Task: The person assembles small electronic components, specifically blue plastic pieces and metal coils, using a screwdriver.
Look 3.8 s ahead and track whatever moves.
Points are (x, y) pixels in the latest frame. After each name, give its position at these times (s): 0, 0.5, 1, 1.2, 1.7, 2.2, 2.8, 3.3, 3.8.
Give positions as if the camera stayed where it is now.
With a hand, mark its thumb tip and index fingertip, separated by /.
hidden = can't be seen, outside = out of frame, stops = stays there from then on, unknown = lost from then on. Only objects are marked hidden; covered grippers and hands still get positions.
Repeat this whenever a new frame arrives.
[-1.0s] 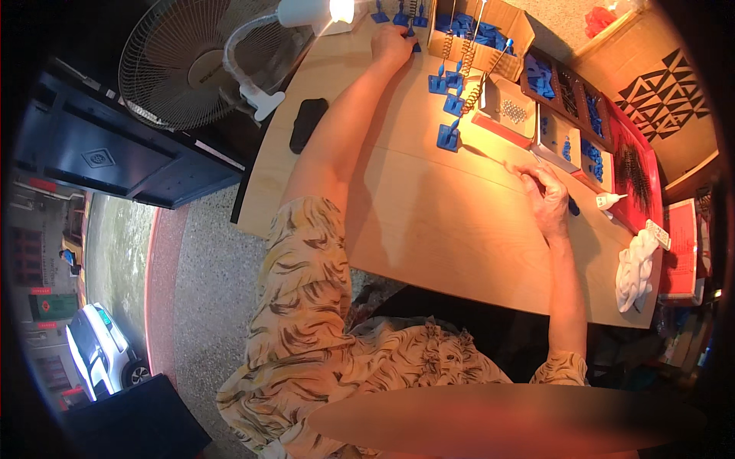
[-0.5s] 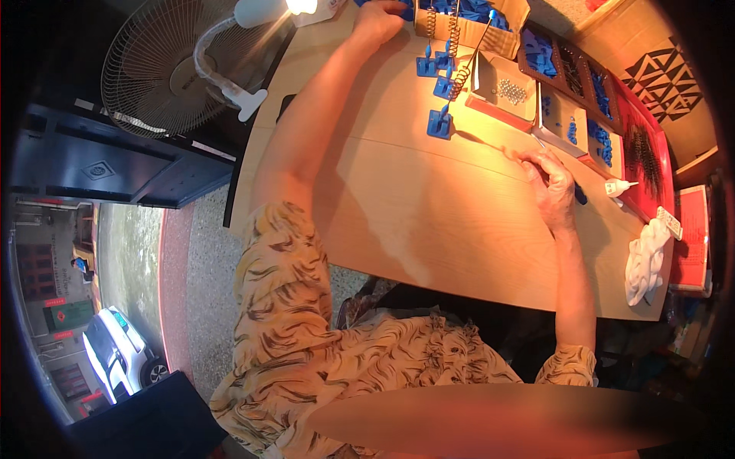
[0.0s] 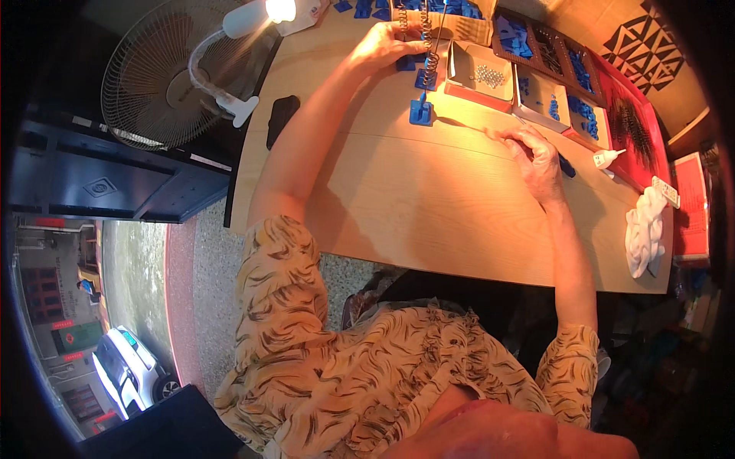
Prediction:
pair of coil antennas with blue bases: (410, 57) (369, 38) (355, 24) (343, 22) (339, 19) hidden hidden hidden hidden
coil antenna with blue base: (426, 77) (426, 77) (426, 77) (426, 77) (426, 77) (426, 77) (377, 44) (381, 21) hidden
left hand: (429, 50)/(426, 35) (379, 22)/(379, 19) (361, 10)/(360, 8) (357, 10)/(355, 8) (358, 21)/(355, 17) (426, 66)/(423, 56) (389, 39)/(384, 38) (386, 27)/(376, 19) (407, 98)/(404, 73)

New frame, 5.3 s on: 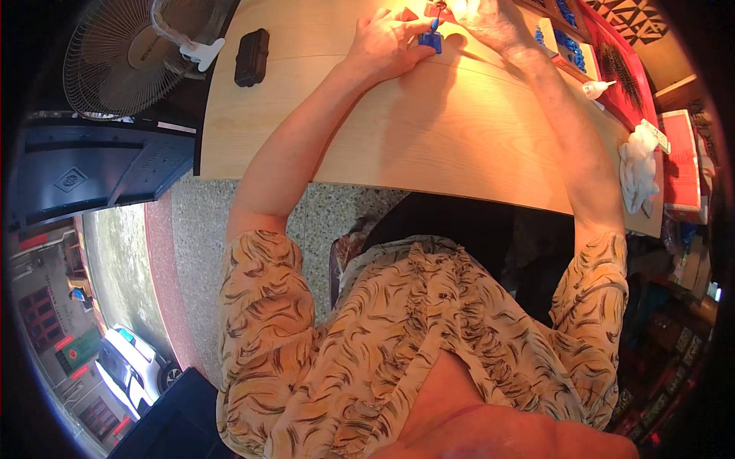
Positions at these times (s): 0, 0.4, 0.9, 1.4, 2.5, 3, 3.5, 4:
coil antenna with blue base and blue tip: (433, 33) (437, 33) (436, 32) (442, 30) (447, 26) (447, 28) (448, 28) (452, 24)
left hand: (436, 45)/(440, 23) (437, 41)/(437, 35) (443, 38)/(450, 21) (448, 36)/(451, 32) (446, 43)/(445, 24) stops
right hand: outside/(441, 3) outside outside outside outside outside/(455, 0) (454, 3)/outside (455, 12)/outside

